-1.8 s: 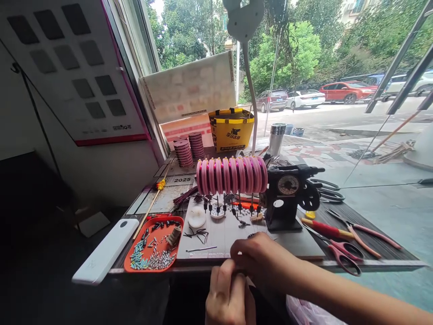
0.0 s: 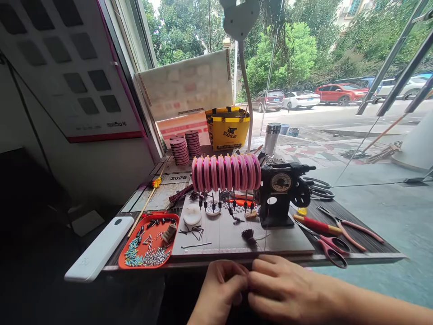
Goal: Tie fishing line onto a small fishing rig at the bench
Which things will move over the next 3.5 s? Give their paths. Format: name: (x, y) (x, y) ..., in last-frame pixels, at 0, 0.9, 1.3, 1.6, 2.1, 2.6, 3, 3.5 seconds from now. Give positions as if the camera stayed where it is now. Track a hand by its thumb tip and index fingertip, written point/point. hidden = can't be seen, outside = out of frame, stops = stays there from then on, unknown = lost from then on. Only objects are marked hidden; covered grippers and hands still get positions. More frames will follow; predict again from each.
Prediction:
small fishing rig: hidden (238, 277) (246, 268) (247, 267) hidden hidden hidden (244, 275)
left hand: (249, 283)/(247, 290) (247, 270)/(248, 285) (243, 269)/(246, 284) (235, 274)/(246, 275) (244, 276)/(245, 285) (248, 281)/(245, 291) (239, 276)/(248, 278) (243, 279)/(240, 282)
right hand: (262, 302)/(255, 309) (243, 265)/(249, 272) (242, 254)/(247, 260) (240, 247)/(246, 253) (253, 280)/(247, 280) (250, 290)/(255, 305) (235, 250)/(239, 253) (247, 297)/(249, 305)

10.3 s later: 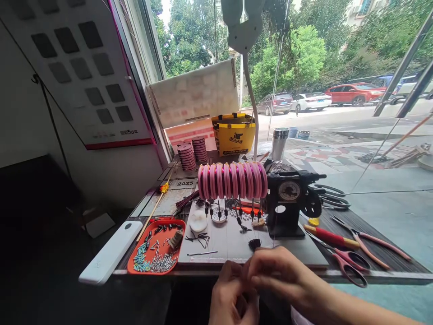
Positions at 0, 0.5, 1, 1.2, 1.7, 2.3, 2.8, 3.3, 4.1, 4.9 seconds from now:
small fishing rig: hidden hidden (254, 285) hidden hidden hidden hidden hidden hidden (252, 296)
thin clear fishing line: hidden hidden hidden (267, 253) (267, 254) (266, 256) hidden hidden hidden (265, 262)
left hand: (255, 290)/(259, 305) (250, 287)/(247, 303) unknown
right hand: (251, 281)/(257, 292) (251, 300)/(258, 306) (241, 272)/(245, 272) (250, 309)/(252, 314) (240, 287)/(250, 296) (254, 319)/(245, 311) (236, 276)/(242, 282) (232, 262)/(237, 265) (232, 262)/(237, 261) (260, 321)/(256, 319)

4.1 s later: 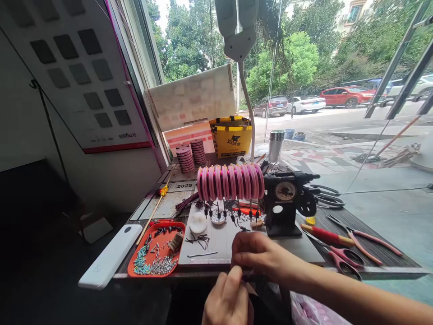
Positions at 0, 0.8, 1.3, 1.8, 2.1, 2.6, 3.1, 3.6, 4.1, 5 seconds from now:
small fishing rig: hidden (253, 295) hidden hidden hidden hidden hidden (255, 304) (255, 296) (249, 288)
thin clear fishing line: hidden (264, 262) hidden hidden hidden hidden (263, 264) (261, 276) (263, 279) hidden
left hand: (235, 285)/(246, 288) (247, 306)/(245, 305) (253, 296)/(246, 305) (245, 302)/(240, 305) (251, 286)/(247, 304) (247, 281)/(247, 293) (249, 309)/(250, 310) (256, 306)/(258, 313) (259, 308)/(258, 317) (240, 289)/(251, 296)
right hand: (232, 261)/(237, 260) (260, 319)/(257, 318) (242, 292)/(249, 306) outside (241, 303)/(246, 301) (237, 279)/(243, 279) outside unknown

